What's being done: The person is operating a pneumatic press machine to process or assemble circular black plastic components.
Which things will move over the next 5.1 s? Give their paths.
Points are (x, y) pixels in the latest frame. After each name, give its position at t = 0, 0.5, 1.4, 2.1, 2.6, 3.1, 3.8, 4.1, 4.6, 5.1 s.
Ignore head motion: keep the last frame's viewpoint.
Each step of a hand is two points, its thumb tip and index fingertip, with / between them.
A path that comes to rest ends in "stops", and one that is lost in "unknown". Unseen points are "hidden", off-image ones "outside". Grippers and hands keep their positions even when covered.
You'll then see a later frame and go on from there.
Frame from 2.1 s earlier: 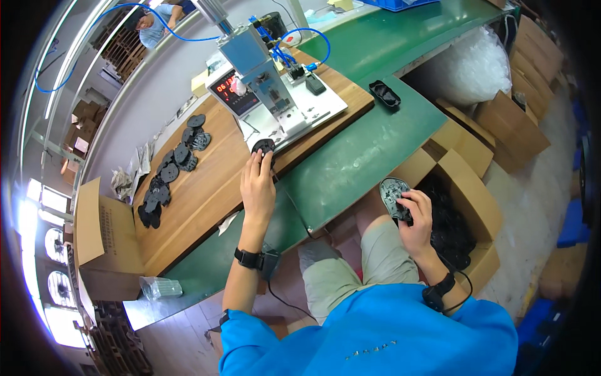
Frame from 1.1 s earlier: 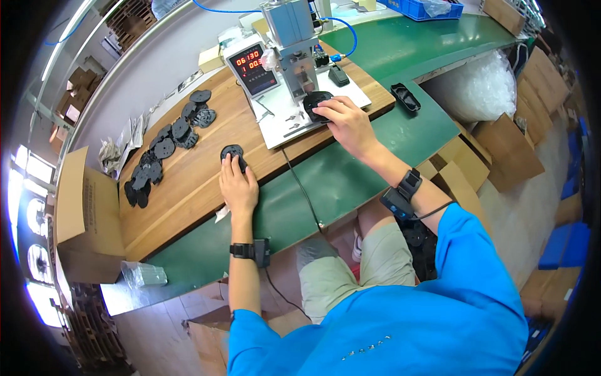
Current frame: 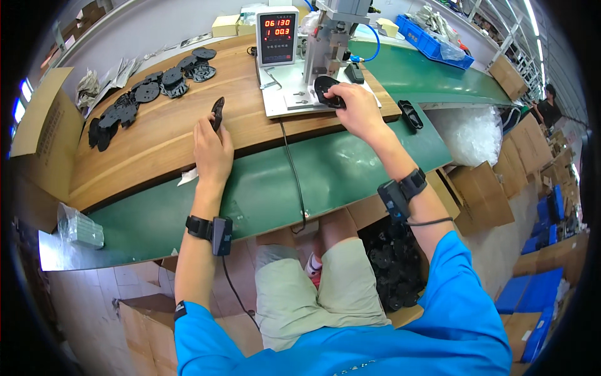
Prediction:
black round plastic component: (328, 90) (324, 87) (325, 89) (325, 89) (327, 89) (351, 140) (276, 159) (269, 155) (266, 161) (269, 164)
black round plastic component: (217, 113) (212, 116) (210, 112) (214, 114) (217, 113) (220, 121) (205, 143) (205, 143) (205, 143) (208, 132)
left hand: (219, 125)/(211, 118) (214, 118)/(208, 105) (207, 115)/(199, 103) (210, 115)/(203, 105) (211, 116)/(204, 108) (222, 126)/(217, 111) (268, 143)/(258, 138) (263, 140)/(259, 136) (250, 140)/(249, 137) (249, 105)/(246, 102)
right hand: (342, 104)/(330, 96) (336, 101)/(327, 91) (335, 102)/(326, 93) (335, 104)/(327, 94) (335, 102)/(327, 90) (352, 160)/(354, 147) (288, 186)/(281, 174) (288, 188)/(279, 174) (282, 188)/(272, 174) (277, 188)/(271, 176)

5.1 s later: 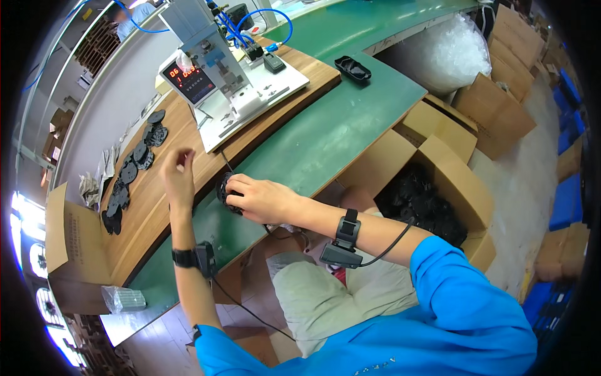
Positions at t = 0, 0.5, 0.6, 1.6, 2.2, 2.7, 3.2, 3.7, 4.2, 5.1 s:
black round plastic component: (178, 187) (180, 177) (185, 179) (230, 198) (310, 259) (339, 264) (236, 103) stops
black round plastic component: (146, 161) (146, 161) (146, 161) (146, 161) (146, 161) (152, 165) (166, 181) (166, 182) (165, 183) (156, 187)
left hand: (193, 151)/(190, 149) (185, 164)/(180, 156) (185, 180)/(176, 169) (243, 214)/(222, 191) (208, 210)/(199, 195) (165, 172)/(152, 163) (173, 189)/(168, 183) (177, 190)/(173, 185) (175, 191)/(169, 184) (159, 188)/(156, 188)
right hand: (246, 209)/(235, 201) (249, 209)/(235, 202) (248, 208)/(234, 201) (403, 228)/(407, 204) (322, 267)/(309, 256) (364, 271)/(347, 264) (266, 102)/(247, 99) (271, 102)/(251, 100) stops

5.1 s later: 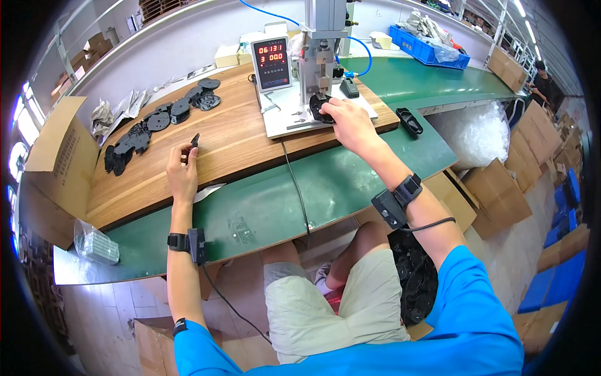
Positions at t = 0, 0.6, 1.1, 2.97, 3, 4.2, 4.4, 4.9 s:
black round plastic component: (321, 107) (321, 107) (321, 107) (407, 267) (408, 269) (408, 269) (408, 269) hidden
black round plastic component: (193, 145) (185, 153) (182, 150) (369, 186) (370, 192) (381, 264) (387, 211) (327, 90)
left hand: (195, 148)/(191, 146) (175, 148)/(177, 148) (183, 153)/(176, 145) (319, 219)/(340, 204) (321, 223)/(341, 207) (254, 248)/(252, 227) (201, 185)/(195, 166) (223, 152)/(215, 138)

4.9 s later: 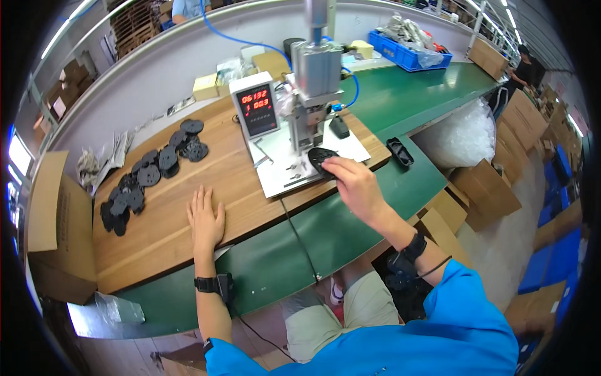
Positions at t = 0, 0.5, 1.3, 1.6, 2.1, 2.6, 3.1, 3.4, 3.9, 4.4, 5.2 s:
black round plastic component: (324, 161) (319, 159) (318, 160) (319, 160) (316, 157) (315, 157) (316, 156) (316, 157) (316, 157) (309, 157) (420, 281)
left hand: (221, 205)/(209, 189) (221, 204)/(210, 189) (219, 205)/(208, 190) (220, 203)/(209, 189) (217, 201)/(205, 186) (212, 199)/(197, 177) (214, 201)/(201, 183) (214, 200)/(203, 185) (216, 202)/(206, 190) (211, 205)/(204, 193) (216, 208)/(208, 196)
right hand: (340, 179)/(328, 166) (333, 177)/(319, 165) (329, 178)/(320, 168) (331, 174)/(322, 166) (328, 169)/(317, 163) (326, 168)/(317, 163) (327, 170)/(318, 161) (327, 168)/(318, 162) (328, 169)/(318, 165) (319, 171)/(313, 168) (423, 280)/(423, 271)

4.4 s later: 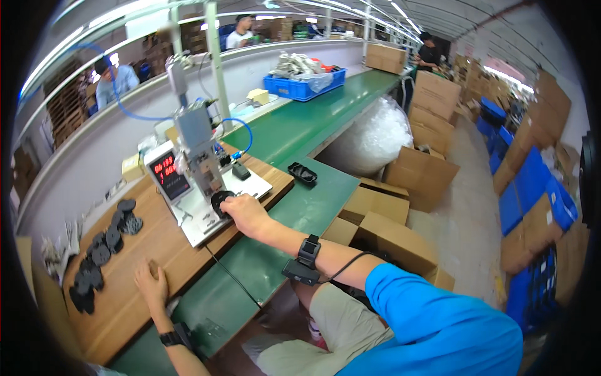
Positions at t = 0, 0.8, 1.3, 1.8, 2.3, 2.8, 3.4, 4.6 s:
black round plastic component: (223, 203) (382, 278) (365, 288) hidden hidden hidden hidden hidden
black round plastic component: (132, 226) (132, 226) (136, 221) (174, 243) (209, 286) (230, 199) stops
left hand: (159, 269)/(151, 260) (164, 270)/(154, 261) (152, 245)/(138, 230) (189, 268)/(173, 252) (195, 306)/(194, 291) (158, 300)/(146, 286) stops
right hand: (235, 212)/(229, 211) (383, 275)/(380, 268) (379, 287)/(376, 279) (331, 269)/(323, 268) (235, 282)/(210, 266) (251, 207)/(240, 202) (249, 212)/(231, 203) (243, 211)/(231, 207)

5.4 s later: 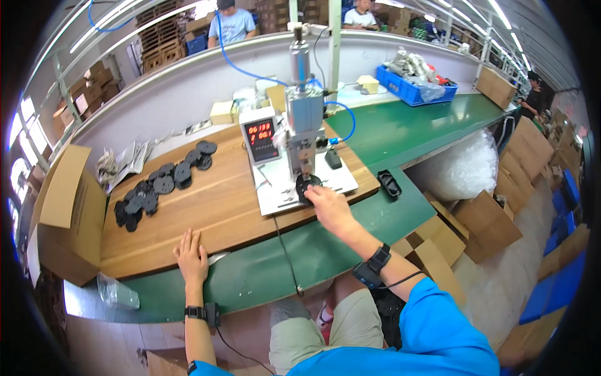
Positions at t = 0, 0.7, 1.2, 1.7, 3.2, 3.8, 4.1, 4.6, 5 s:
black round plastic component: (308, 188) (308, 187) (310, 187) (355, 224) hidden hidden hidden hidden hidden
right hand: (318, 202)/(311, 195) (317, 203)/(310, 195) (317, 201)/(311, 195) (363, 239)/(363, 224) (341, 275)/(349, 265) (347, 279)/(354, 265) (346, 279)/(356, 265) (348, 282)/(352, 270) (327, 288)/(314, 275)

